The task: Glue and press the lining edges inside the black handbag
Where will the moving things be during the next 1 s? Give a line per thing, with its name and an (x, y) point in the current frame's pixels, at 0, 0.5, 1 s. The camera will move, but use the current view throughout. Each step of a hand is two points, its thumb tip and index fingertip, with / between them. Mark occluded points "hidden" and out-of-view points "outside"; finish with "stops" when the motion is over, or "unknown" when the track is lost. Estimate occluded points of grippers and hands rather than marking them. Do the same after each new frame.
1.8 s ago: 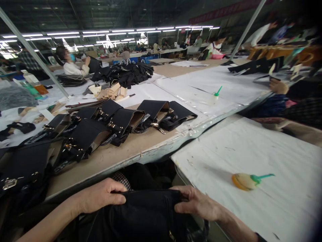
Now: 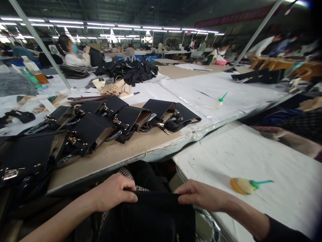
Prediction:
black handbag: (150, 217) (155, 227) (142, 231)
left hand: (137, 199)/(130, 201) (136, 206)/(132, 203) (101, 237)/outside
right hand: (180, 202)/(178, 212) (143, 209)/(140, 204) (139, 204)/(143, 210)

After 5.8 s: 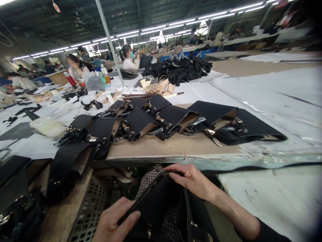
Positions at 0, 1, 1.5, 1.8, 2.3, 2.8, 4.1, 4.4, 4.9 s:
black handbag: (166, 208) (175, 204) (193, 204) (201, 206) (188, 206) (178, 202) (170, 213) (168, 213) (163, 218)
left hand: (138, 213)/(142, 213) (151, 196)/(151, 198) unknown
right hand: (171, 175)/(164, 172) (180, 185)/(173, 176) (198, 194)/(183, 175) (200, 190)/(189, 177) (193, 197)/(173, 173) (171, 187)/(164, 184) (165, 184)/(164, 190) (166, 187)/(167, 194) (161, 189)/(167, 196)

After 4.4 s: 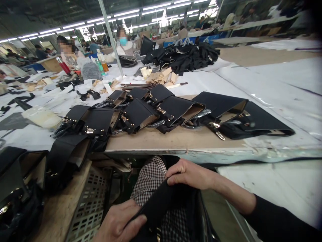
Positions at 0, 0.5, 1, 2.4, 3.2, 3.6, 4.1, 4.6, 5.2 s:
black handbag: (169, 210) (164, 214) (168, 212) (177, 201) (165, 204) (163, 206) (164, 207) (166, 205) (170, 206)
left hand: (143, 217)/(141, 233) (137, 205)/(140, 216) (142, 204)/(139, 209) (164, 192)/(156, 194) (134, 200)/(134, 199) (131, 199)/(131, 203) (129, 202)/(133, 208) (132, 191)/(131, 185) (143, 193)/(139, 200)
right hand: (167, 184)/(168, 190) (162, 185)/(167, 192) (165, 187)/(171, 193) (177, 182)/(182, 189) (172, 179)/(168, 184) (170, 182)/(165, 187) (169, 181)/(166, 188) (170, 182)/(170, 189) (163, 190)/(164, 191)

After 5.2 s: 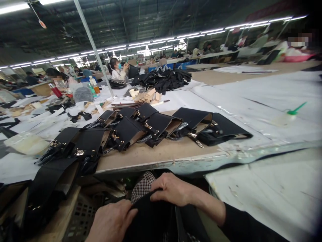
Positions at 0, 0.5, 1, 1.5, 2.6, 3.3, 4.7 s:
black handbag: (158, 218) (162, 204) (160, 223) (175, 237) (176, 226) (175, 231) (185, 229)
left hand: (134, 209)/(130, 219) (158, 189)/(162, 191) (160, 192)/(162, 198) (153, 222)/(161, 212) (164, 210)/(164, 213) (164, 214)/(163, 217) (163, 210)/(166, 200)
right hand: (151, 201)/(152, 203) (185, 206)/(176, 181) outside/(183, 222) (211, 230)/(193, 200) (199, 220)/(194, 212) (198, 221)/(200, 230) (179, 208)/(197, 215)

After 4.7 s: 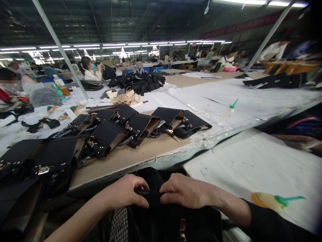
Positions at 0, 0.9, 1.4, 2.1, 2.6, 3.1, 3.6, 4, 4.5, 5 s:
black handbag: (169, 219) (168, 211) (168, 216) (174, 223) (176, 229) (175, 233) (172, 232) (175, 236) (176, 240) outside
left hand: (148, 208)/(150, 198) (146, 193)/(136, 199) (147, 197)/(143, 200) (149, 197)/(140, 207) (153, 200)/(144, 210) (152, 201)/(144, 210) (174, 218)/(176, 214) (175, 225)/(170, 220) (176, 229)/(170, 223) (183, 220)/(174, 225)
right hand: (162, 202)/(177, 203) (149, 197)/(151, 198) (151, 199)/(157, 202) (195, 218)/(190, 217) (206, 229)/(206, 232) (205, 223)/(209, 240) (200, 222)/(201, 237) (193, 223)/(199, 241) (190, 225)/(192, 238) (193, 229)/outside

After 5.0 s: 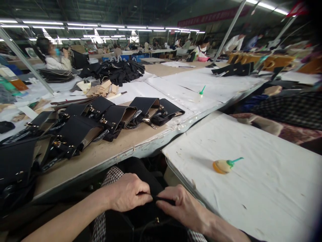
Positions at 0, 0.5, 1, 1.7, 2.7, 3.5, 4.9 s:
black handbag: (146, 219) (143, 215) (142, 214) (138, 200) (129, 205) (127, 211) (121, 205)
left hand: (151, 197)/(144, 203) (133, 195)/(128, 197) (124, 194)/(115, 201) (121, 200)/(114, 175) (94, 236)/outside (95, 222)/(96, 216) (92, 205)/(94, 206)
right hand: (159, 202)/(168, 215) (151, 197)/(165, 202) (139, 212)/(136, 206) (131, 169)/(132, 172) (118, 187)/(113, 192) (117, 197)/(115, 197) (107, 190)/(100, 191)

